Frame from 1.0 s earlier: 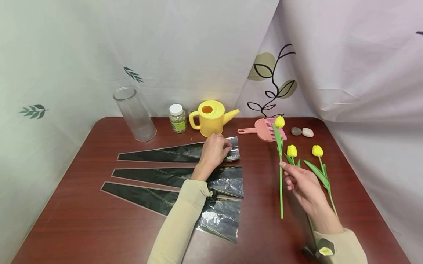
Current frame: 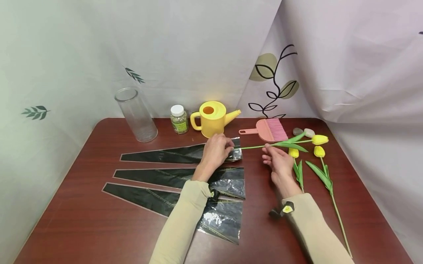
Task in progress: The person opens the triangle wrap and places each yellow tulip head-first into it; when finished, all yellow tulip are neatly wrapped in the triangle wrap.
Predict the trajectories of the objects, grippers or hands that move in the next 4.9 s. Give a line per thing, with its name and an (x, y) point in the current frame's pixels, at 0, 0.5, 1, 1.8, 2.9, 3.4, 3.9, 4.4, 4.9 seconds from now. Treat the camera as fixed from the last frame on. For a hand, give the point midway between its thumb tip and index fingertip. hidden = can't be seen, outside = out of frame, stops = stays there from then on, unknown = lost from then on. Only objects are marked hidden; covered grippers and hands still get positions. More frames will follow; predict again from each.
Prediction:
yellow tulip: (272, 145) (244, 148) (241, 152) (234, 152) (213, 153) (213, 153) (213, 153) (199, 154) (196, 153)
right hand: (265, 145) (237, 151) (265, 146) (263, 152) (241, 152) (254, 151) (255, 153) (241, 154) (242, 153)

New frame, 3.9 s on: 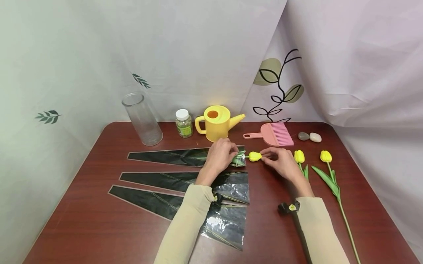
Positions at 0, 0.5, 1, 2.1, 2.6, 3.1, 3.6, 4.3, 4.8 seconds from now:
yellow tulip: (217, 157) (203, 157) (201, 157) stops
yellow tulip: (308, 193) (308, 193) (308, 193) (308, 193) (308, 195) (308, 194) (310, 170) (310, 175) (277, 178)
left hand: (235, 154) (237, 153) (237, 153) (233, 186) (231, 188) (232, 184) (233, 182) stops
right hand: (259, 157) (245, 158) (246, 157) (311, 200) (310, 202) (311, 201) (310, 181) (303, 177) (269, 181)

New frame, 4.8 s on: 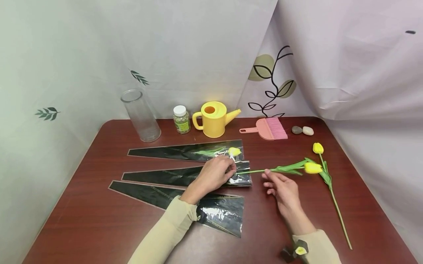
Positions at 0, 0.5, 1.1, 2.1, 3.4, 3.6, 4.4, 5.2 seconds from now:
yellow tulip: (272, 170) (251, 176) (251, 176) (241, 177) (223, 176) (223, 176) (205, 177) (203, 177)
left hand: (232, 172) (232, 174) (233, 174) (234, 173) (235, 174) (235, 174) (236, 173) (238, 183)
right hand: (265, 172) (253, 181) (279, 176) (271, 177) (266, 175) (266, 178) (249, 176) (304, 178)

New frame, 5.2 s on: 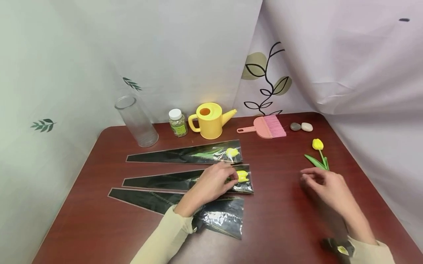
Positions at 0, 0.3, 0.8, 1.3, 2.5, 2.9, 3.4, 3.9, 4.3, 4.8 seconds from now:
yellow tulip: (332, 185) (332, 185) (332, 185) (333, 186) (328, 172) (319, 185) (292, 197) (255, 203) (249, 208) (249, 208)
left hand: (235, 184) (231, 212) (229, 218) (228, 215) (230, 209) (230, 205) (231, 205) (233, 206) stops
right hand: (303, 176) (334, 181) (335, 189) (335, 190) (329, 183) (312, 189) (284, 200) (249, 210) (251, 217) (283, 204)

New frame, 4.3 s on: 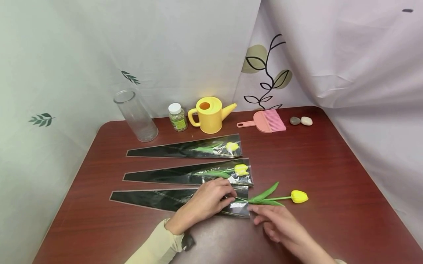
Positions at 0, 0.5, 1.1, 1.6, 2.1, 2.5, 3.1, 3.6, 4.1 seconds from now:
yellow tulip: (249, 201) (249, 201) (249, 202) (234, 201) (216, 203) (216, 203) (215, 202) (215, 203) hidden
right hand: (251, 210) (283, 197) (289, 202) (271, 205) (253, 209) (253, 210) (273, 213) (272, 215) unknown

